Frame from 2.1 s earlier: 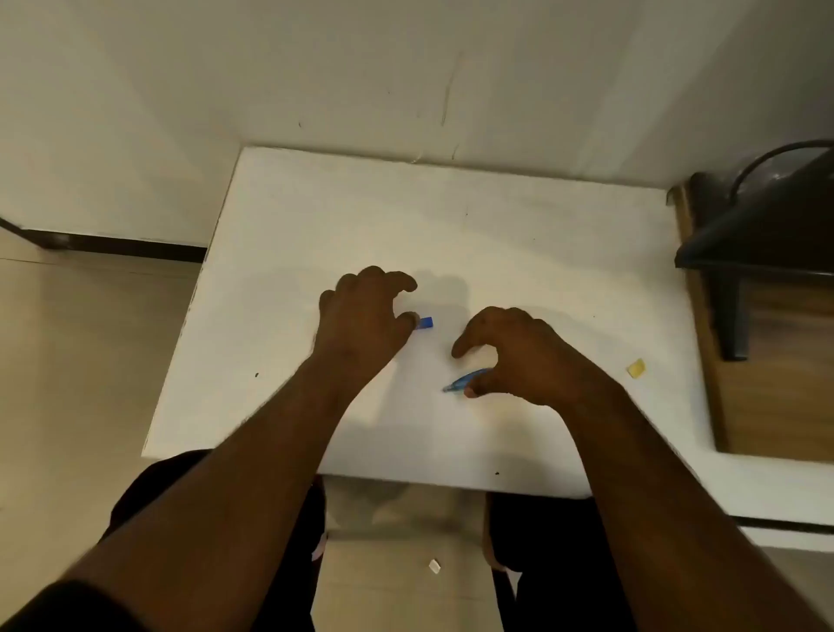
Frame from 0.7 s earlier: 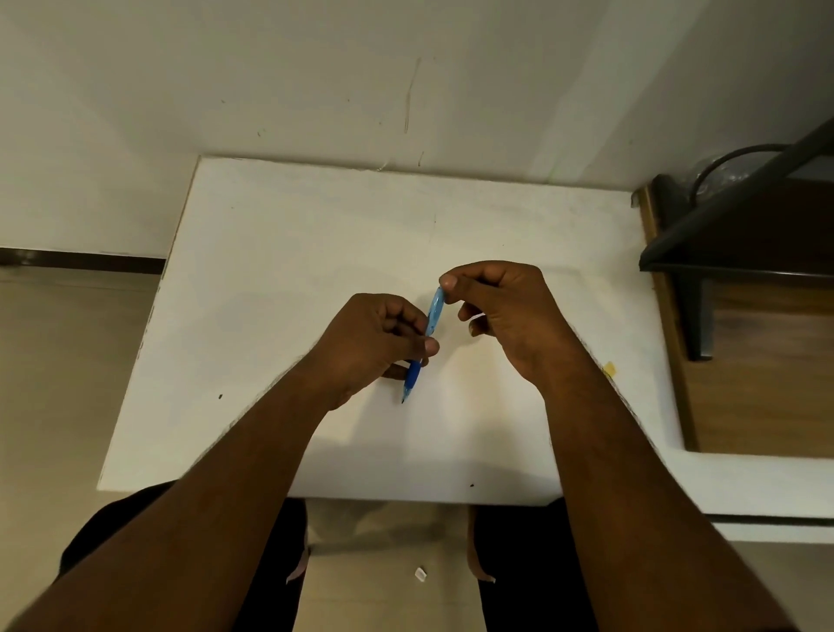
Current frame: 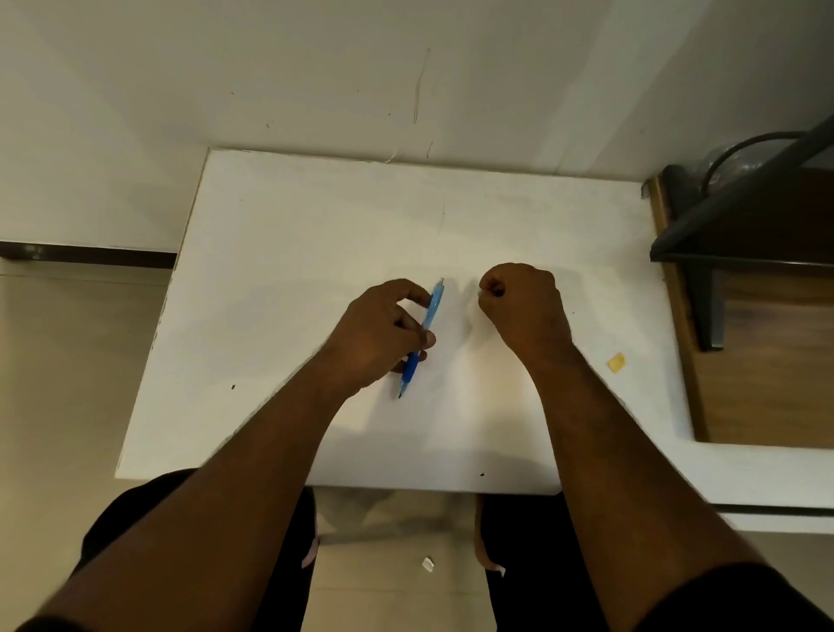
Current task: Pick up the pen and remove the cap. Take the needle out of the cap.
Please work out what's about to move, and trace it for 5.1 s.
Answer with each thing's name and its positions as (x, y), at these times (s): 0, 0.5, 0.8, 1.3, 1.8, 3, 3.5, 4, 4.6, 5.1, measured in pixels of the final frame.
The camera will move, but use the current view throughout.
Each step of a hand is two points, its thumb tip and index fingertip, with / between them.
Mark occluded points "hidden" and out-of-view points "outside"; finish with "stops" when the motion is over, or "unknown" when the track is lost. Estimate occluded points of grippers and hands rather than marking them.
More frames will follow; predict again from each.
blue mechanical pencil (pen): (421, 339) (419, 332) (425, 331) (432, 337) (435, 347) (427, 366) stops
tiny pencil eraser plug: (442, 280) (445, 279) (454, 278) hidden hidden (460, 303) (460, 303) (460, 303) (460, 303) hidden
translucent purple lead case: (397, 328) (397, 328) (397, 328) (397, 328) (397, 328) (397, 328) (397, 328) (410, 302) (422, 295) (412, 311)
blue lead case cap: hidden hidden hidden hidden hidden hidden (406, 325) (426, 293) (435, 284) (431, 282)
left hand: (433, 337)/(431, 307) (430, 333)/(432, 300) (436, 333)/(438, 305) (440, 339)/(443, 311) (449, 345)/(451, 315) (444, 369)/(444, 322) (405, 324)/(391, 310) (418, 304)/(399, 299) (435, 299)/(421, 279) (424, 300)/(421, 301)
right hand: (493, 289)/(484, 290) (491, 254)/(505, 249) (465, 266)/(461, 266) (461, 276)/(458, 275) (496, 258)/(487, 261) (463, 275)/(467, 260) (453, 270)/(459, 259) (435, 269)/(436, 265) (440, 270)/(438, 266) (434, 269)/(429, 262)

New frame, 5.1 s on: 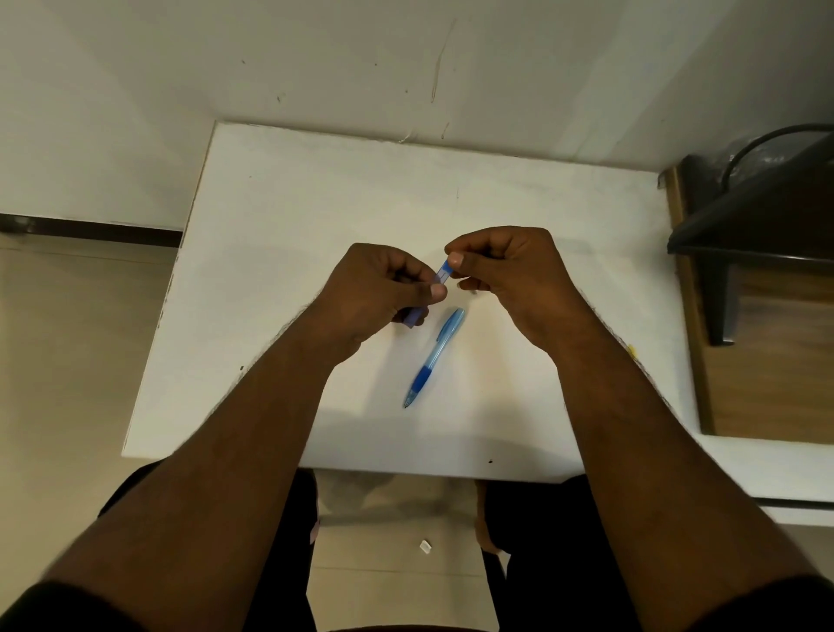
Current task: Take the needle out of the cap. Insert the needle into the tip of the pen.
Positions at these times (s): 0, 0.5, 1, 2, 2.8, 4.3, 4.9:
blue mechanical pencil (pen): (435, 356) (435, 356) (435, 356) (435, 356) (435, 356) (454, 338) (424, 289)
translucent purple lead case: (427, 296) (409, 283) (386, 250) (403, 265) (401, 244) (415, 309) (415, 309)
blue lead case cap: (447, 267) (434, 276) (423, 283) hidden (426, 268) (426, 268) hidden
thin pencil lead (needle): hidden hidden hidden hidden (418, 256) (455, 232) (480, 216)
left hand: (439, 286)/(436, 286) (420, 273)/(413, 274) (398, 245)/(390, 249) (419, 267)/(419, 257) (392, 240)/(391, 230) (470, 331)/(448, 317) (434, 273)/(434, 246)
right hand: (451, 254)/(447, 246) (448, 264)/(443, 257) (421, 279)/(415, 265) (433, 247)/(423, 271) (435, 262)/(437, 253) (470, 219)/(481, 214) (495, 205)/(510, 192)

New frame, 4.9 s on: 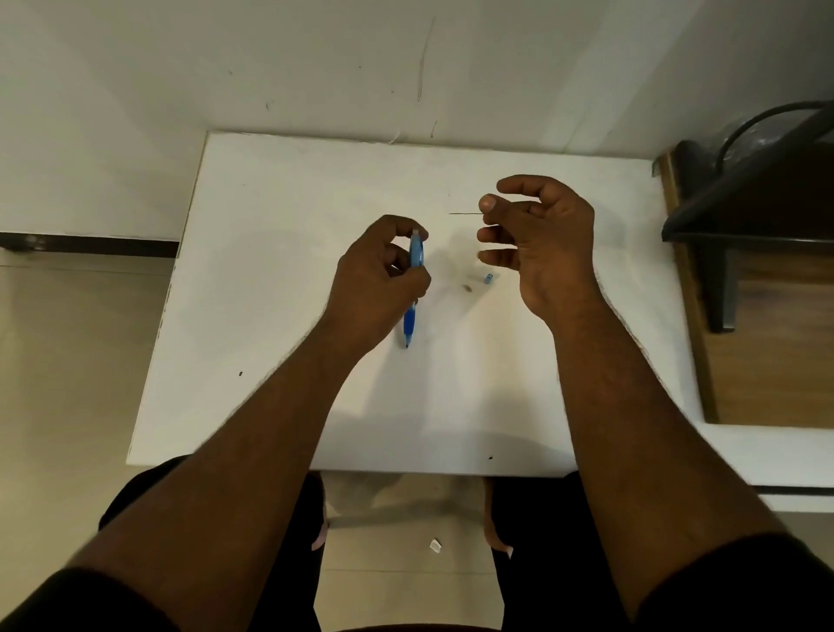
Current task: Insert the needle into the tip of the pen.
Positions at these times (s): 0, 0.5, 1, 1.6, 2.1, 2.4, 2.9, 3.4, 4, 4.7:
blue mechanical pencil (pen): (413, 288) (411, 260) (415, 264) (416, 263) (411, 265) (411, 267) (407, 266) (413, 267) (415, 260) (412, 248)
thin pencil lead (needle): (468, 214) (461, 226) (456, 241) (454, 247) (453, 246) (453, 249) (454, 248) (449, 243) (442, 237) hidden
left hand: (424, 273)/(423, 245) (430, 247)/(438, 248) (441, 260)/(439, 250) (440, 264)/(439, 249) (442, 259)/(444, 260) (442, 263)/(442, 261) (439, 261)/(439, 259) (443, 264)/(443, 258) (441, 261)/(435, 246) (422, 233)/(423, 224)
right hand: (482, 202)/(497, 187) (476, 206)/(488, 179) (466, 222)/(477, 203) (459, 229)/(469, 210) (461, 227)/(472, 208) (460, 230)/(469, 212) (463, 227)/(473, 210) (440, 245)/(447, 226) (504, 167)/(480, 205) (466, 262)/(467, 263)

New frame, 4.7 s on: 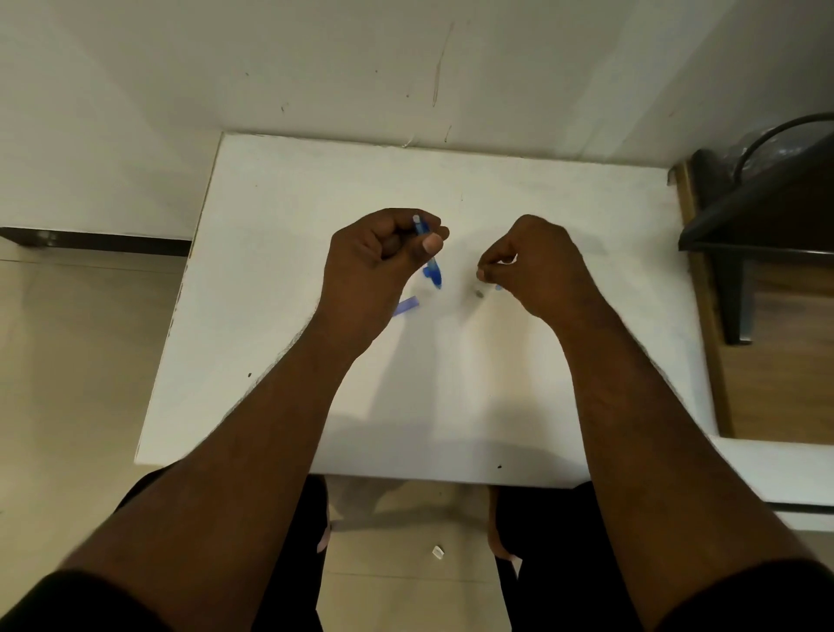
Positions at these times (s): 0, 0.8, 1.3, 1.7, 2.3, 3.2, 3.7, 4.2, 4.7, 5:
blue mechanical pencil (pen): (427, 253) (409, 262) (421, 284) (409, 286) (411, 298) (411, 302) (400, 304) (400, 309) (436, 319) (443, 322)
small clear-blue pencil cap: (499, 288) (499, 288) (499, 288) (499, 288) (499, 288) hidden hidden (456, 242) (458, 253) (457, 258)
tiny pencil eraser plug: (478, 293) hidden hidden (456, 233) (454, 234) (452, 235) (453, 242) hidden hidden hidden
left hand: (436, 238)/(437, 228) (450, 259)/(452, 241) (455, 259)/(458, 243) (453, 256)/(458, 249) (455, 266)/(458, 257) (451, 257)/(453, 250) (446, 255)/(456, 257) (447, 257)/(456, 269) (463, 274)/(461, 271) (465, 276)/(457, 285)
right hand: (479, 268)/(479, 269) (477, 223)/(482, 218) (473, 213)/(469, 201) (461, 227)/(457, 220) (455, 242)/(457, 242) (494, 288)/(494, 277) (483, 222)/(471, 206) (462, 245)/(458, 232) (462, 257)/(456, 243) (463, 259)/(460, 249)

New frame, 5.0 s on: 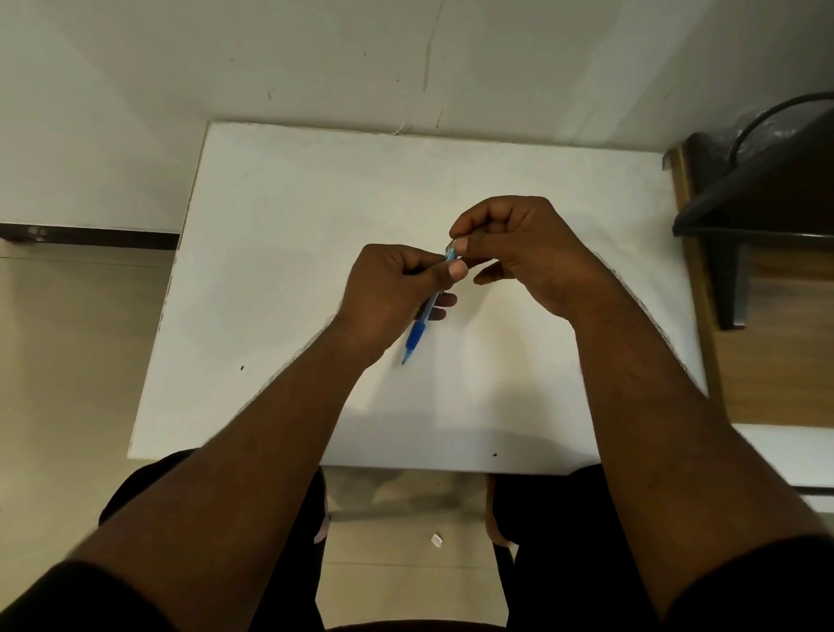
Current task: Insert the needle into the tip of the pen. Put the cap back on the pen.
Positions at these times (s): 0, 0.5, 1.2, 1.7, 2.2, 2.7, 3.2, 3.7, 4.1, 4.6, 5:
blue mechanical pencil (pen): (429, 305) (469, 326) (458, 321) (458, 321) (458, 321) (458, 321) (458, 321) (458, 321) (458, 321) (458, 321) (454, 250)
translucent purple lead case: hidden (402, 292) (396, 255) (411, 240) (403, 247) (403, 249) (404, 250) (405, 248) (400, 256) (402, 291) (396, 310)
blue lead case cap: hidden (422, 259) (421, 263) (432, 221) (417, 225) (415, 225) (417, 229) (421, 229) (414, 238) (409, 283) (408, 282)
left hand: (459, 264)/(451, 274) (407, 287)/(391, 276) (402, 242)/(391, 255) (417, 232)/(408, 237) (418, 235)/(408, 233) (413, 238)/(409, 235) (414, 243)/(411, 235) (418, 235)/(409, 237) (405, 242)/(402, 245) (404, 287)/(398, 288) (403, 245)/(406, 246)
right hand: (457, 247)/(454, 237) (477, 268)/(482, 266) (424, 266)/(424, 252) (439, 210)/(433, 205) (420, 224)/(415, 207) (417, 226)/(417, 213) (421, 232)/(418, 222) (427, 225)/(425, 224) (423, 238)/(414, 232) (457, 272)/(490, 263) (459, 229)/(457, 240)

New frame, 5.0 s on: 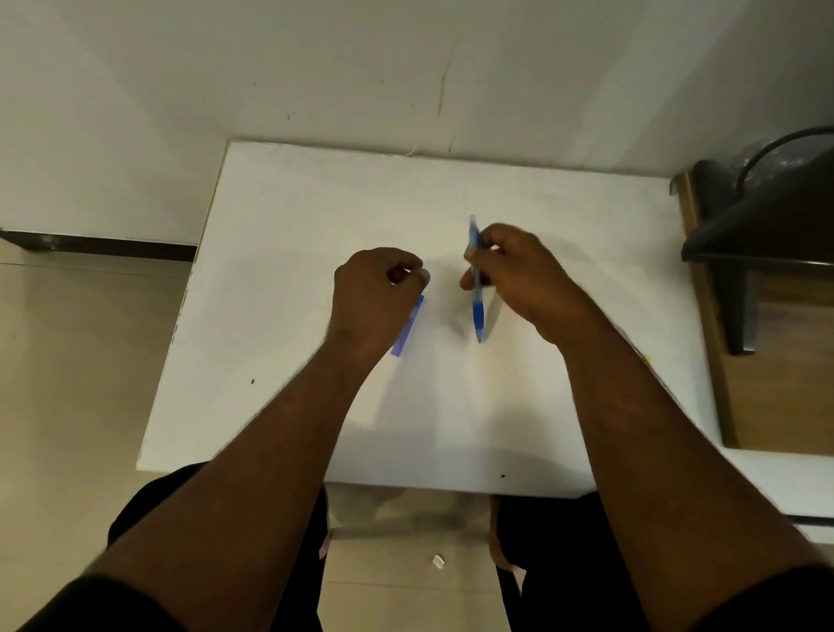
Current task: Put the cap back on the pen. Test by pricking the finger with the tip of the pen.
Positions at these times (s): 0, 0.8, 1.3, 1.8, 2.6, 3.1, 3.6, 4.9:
blue mechanical pencil (pen): (476, 279) (545, 246) (556, 245) (547, 249) (529, 267) (537, 272) stops
left hand: (416, 265)/(418, 266) (436, 316)/(463, 299) (447, 317)/(470, 298) (444, 323)/(472, 299) (449, 334)/(483, 302) (445, 331)/(490, 308) (449, 338)/(495, 316) (443, 336)/(491, 310)
right hand: (471, 251)/(469, 261) (601, 161)/(561, 240) (625, 167)/(562, 243) (598, 165)/(556, 244) (560, 169)/(539, 248) (557, 167)/(538, 250) (547, 168)/(537, 249) (557, 169)/(541, 248)

